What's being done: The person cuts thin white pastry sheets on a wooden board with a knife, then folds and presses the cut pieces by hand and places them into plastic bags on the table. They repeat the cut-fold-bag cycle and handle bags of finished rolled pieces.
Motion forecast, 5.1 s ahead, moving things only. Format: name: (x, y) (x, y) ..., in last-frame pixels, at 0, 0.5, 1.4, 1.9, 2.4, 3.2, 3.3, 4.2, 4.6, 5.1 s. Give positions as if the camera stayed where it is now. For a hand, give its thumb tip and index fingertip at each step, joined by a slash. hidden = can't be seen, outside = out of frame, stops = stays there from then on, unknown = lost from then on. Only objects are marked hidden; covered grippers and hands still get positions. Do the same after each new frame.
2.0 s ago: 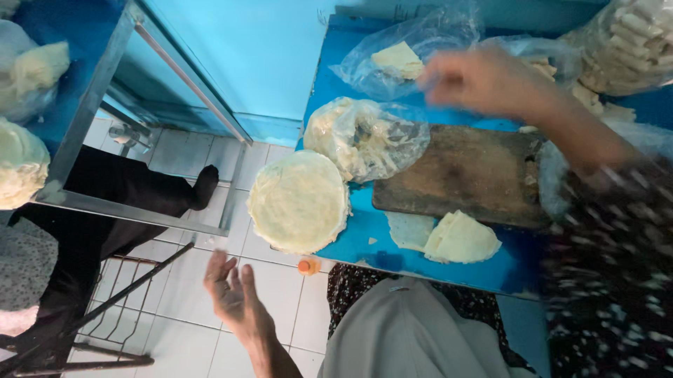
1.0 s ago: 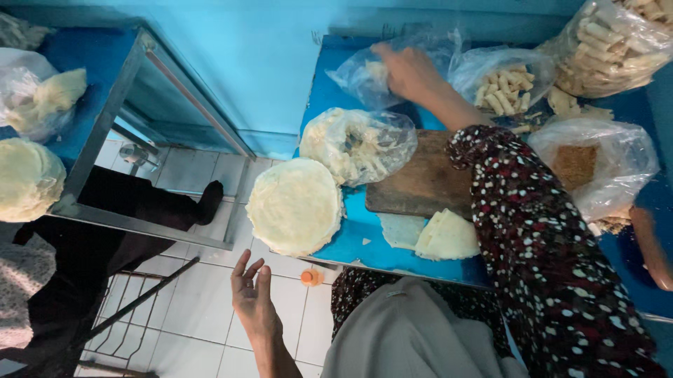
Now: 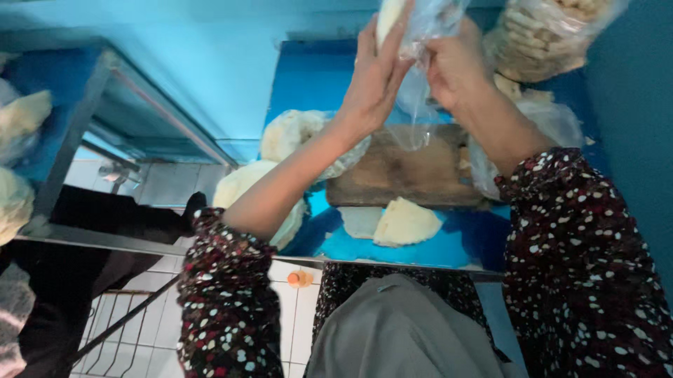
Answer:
clear plastic bag: (423, 53) (362, 46) (343, 68) (331, 52) (350, 36) (339, 50) (339, 61) (318, 64) (314, 44) outside
stack of round pastry sheets: (250, 194) (250, 194) (250, 194) (250, 194) (250, 194) (250, 194) (250, 194) (248, 200) (357, 92) (401, 12)
small stack of cut pastry pieces: (391, 21) (477, 88) (448, 234) stops
left hand: (407, 60)/(402, 13) outside (341, 24)/(304, 2) (288, 79)/(293, 61) (312, 59)/(315, 26) (327, 65)/(323, 48) (323, 78)/(312, 54) (282, 69)/(287, 60) (301, 37)/(311, 33) (373, 14)/outside
right hand: (422, 34)/(422, 11) (503, 97)/(510, 64) (481, 220)/(479, 193) (358, 38)/(359, 14) (386, 14)/outside (317, 112)/(321, 95) (306, 177)/(305, 155) (283, 200)/(239, 160) (393, 63)/(369, 65) (427, 10)/outside

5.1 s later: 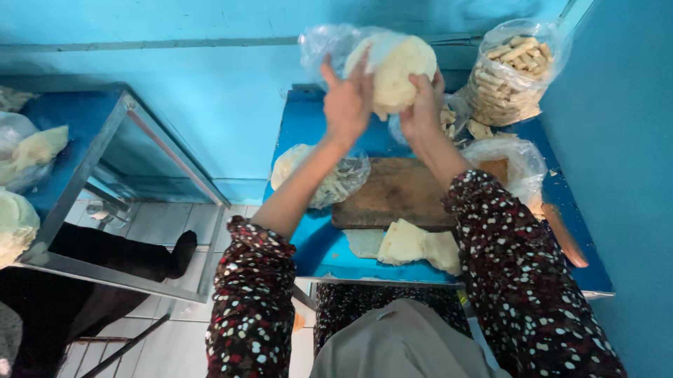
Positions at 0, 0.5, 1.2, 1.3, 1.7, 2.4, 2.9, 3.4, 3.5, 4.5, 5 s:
clear plastic bag: (339, 50) (329, 80) (357, 101) (358, 101) (364, 113) (359, 116) stops
stack of round pastry sheets: (393, 71) (361, 69) (351, 105) (355, 101) (363, 105) (360, 109) stops
small stack of cut pastry pieces: (443, 251) (443, 251) (443, 251) (443, 251) (443, 251) (481, 242) (500, 244) (440, 223) (437, 221) (387, 219) (377, 232)
wedge-shaped stack of pastry pieces: (402, 243) (402, 243) (402, 243) (402, 243) (402, 243) (413, 244) (321, 235) (300, 231) stops
thin cut pastry piece: hidden hidden hidden hidden hidden hidden hidden hidden hidden (402, 218) (419, 165)
left hand: (371, 72)/(367, 47) (371, 25)/(342, 33) (338, 87)/(328, 78) (334, 106)/(332, 88) (338, 125)/(342, 123) (402, 266)/(411, 234) (317, 260)/(323, 228) (371, 262)/(365, 239) (391, 257)/(393, 235) (393, 227)/(398, 213) (366, 239)/(381, 225)
right hand: (413, 71)/(428, 54) (364, 70)/(390, 27) (347, 119)/(326, 89) (365, 129)/(331, 109) (433, 221)/(434, 206) (486, 250)/(487, 238) (507, 249)/(507, 230) (447, 229)/(445, 210) (432, 236)/(436, 214) (416, 220)/(410, 210) (426, 175)/(426, 168)

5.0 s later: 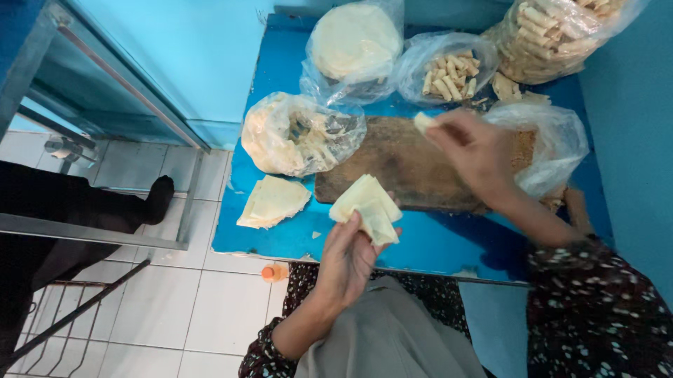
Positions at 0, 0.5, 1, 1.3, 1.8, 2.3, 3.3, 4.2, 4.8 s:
small stack of cut pastry pieces: (366, 208) (378, 205) (372, 200) (372, 212) (385, 235) stops
thin cut pastry piece: (425, 124) (407, 149) stops
thin cut pastry piece: hidden hidden hidden (405, 190) (409, 177) (383, 197) (411, 171) (397, 199) (394, 197)
left hand: (353, 213)/(371, 195) (347, 210)/(381, 194) (354, 205)/(385, 189) (368, 220)/(376, 197) (379, 217)/(366, 183) (353, 192)/(368, 168) (385, 220)/(371, 169) (394, 205)/(398, 196) (386, 208)/(391, 198)
right hand: (431, 137)/(432, 128) (397, 216)/(399, 191) (390, 223)/(390, 211) (419, 182)/(415, 175) (416, 182)/(424, 167) (402, 210)/(408, 179) (430, 160)/(427, 145) (419, 184)/(421, 159) (413, 199)/(415, 155)

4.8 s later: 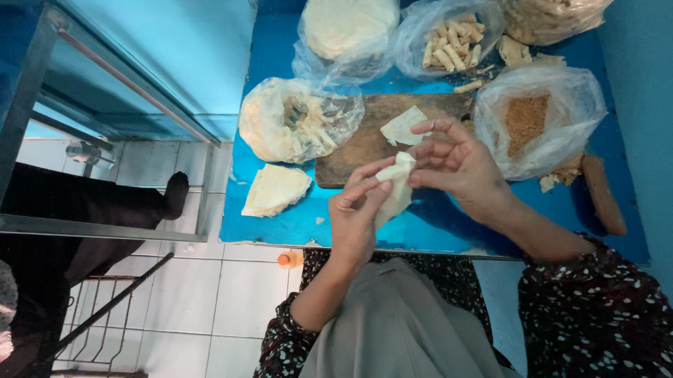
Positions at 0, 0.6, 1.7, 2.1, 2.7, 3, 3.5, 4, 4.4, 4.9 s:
thin cut pastry piece: (396, 176) (394, 177) (417, 169) (413, 160) (384, 193) (390, 193) (384, 173) (411, 122) (415, 125) (415, 131)
left hand: (389, 188)/(394, 178) (382, 187)/(389, 179) (413, 180)/(416, 161) (393, 170)/(393, 162) (387, 183)/(387, 169) (384, 184)/(384, 170) (390, 162)/(398, 150) (408, 101)/(408, 94) (407, 108)/(406, 103) (399, 131)/(403, 109)
right hand: (416, 177)/(416, 131) (431, 154)/(432, 129) (432, 166)/(428, 142) (433, 158)/(439, 132) (413, 199)/(406, 193) (414, 223)/(400, 217) (404, 188)/(415, 131) (425, 115)/(426, 72) (425, 122)/(430, 81) (424, 130)/(427, 102)

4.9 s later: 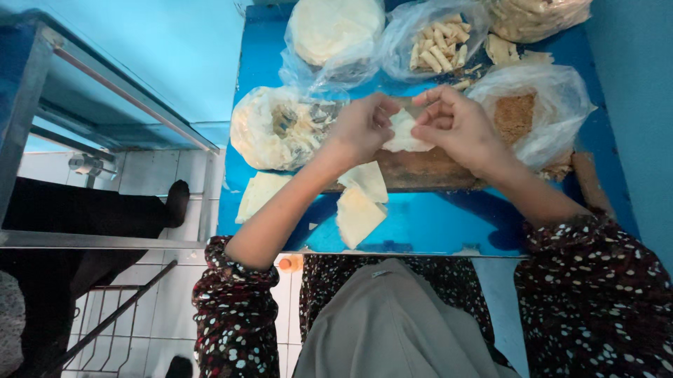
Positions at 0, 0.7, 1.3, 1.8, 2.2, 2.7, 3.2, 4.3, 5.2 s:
thin cut pastry piece: (366, 178) (366, 178) (366, 178) (388, 160) (373, 179) (366, 172) (366, 184) (323, 184) (344, 186)
thin cut pastry piece: hidden hidden hidden hidden hidden hidden hidden (417, 118) (393, 151)
left hand: (389, 133)/(392, 112) (381, 131)/(386, 118) (363, 104)/(360, 96) (351, 166)/(349, 157) (372, 184)/(373, 168) (370, 184)/(374, 175) (362, 183)/(368, 176) (311, 182)/(313, 175) (328, 184)/(328, 179)
right hand: (414, 131)/(416, 104) (418, 128)/(418, 101) (381, 176)/(369, 144) (397, 156)/(391, 126) (392, 174)/(389, 147) (386, 184)/(384, 148) (396, 164)/(396, 133) (441, 128)/(443, 103) (399, 167)/(391, 150)

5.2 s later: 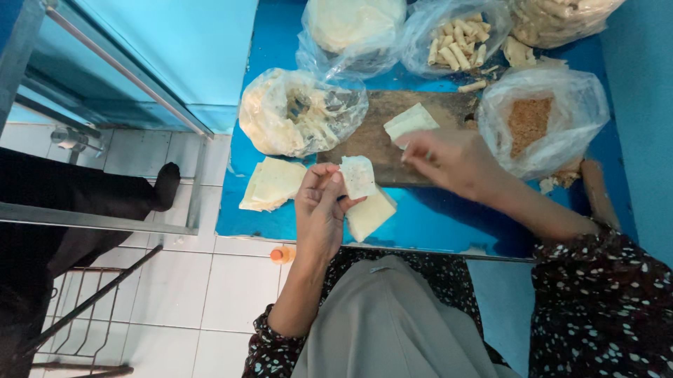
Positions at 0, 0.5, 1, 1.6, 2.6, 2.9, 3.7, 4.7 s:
thin cut pastry piece: (357, 176) (366, 176) (404, 153) (417, 155) (411, 140) (411, 147) (423, 147) hidden
thin cut pastry piece: (408, 145) (421, 163) (421, 163) (421, 163) (421, 163) (421, 163) (421, 163) hidden
left hand: (337, 174)/(337, 169) (343, 173)/(345, 167) (390, 173)/(379, 146) (441, 169)/(423, 112) (395, 136)/(394, 100) (395, 155)/(396, 121) (402, 163)/(406, 146) (411, 158)/(408, 139)
right hand: (409, 162)/(403, 144) (418, 139)/(417, 103) (421, 170)/(423, 122) (434, 158)/(433, 106) (428, 150)/(428, 96) (418, 161)/(422, 108) (437, 118)/(436, 81) (319, 97)/(306, 103)

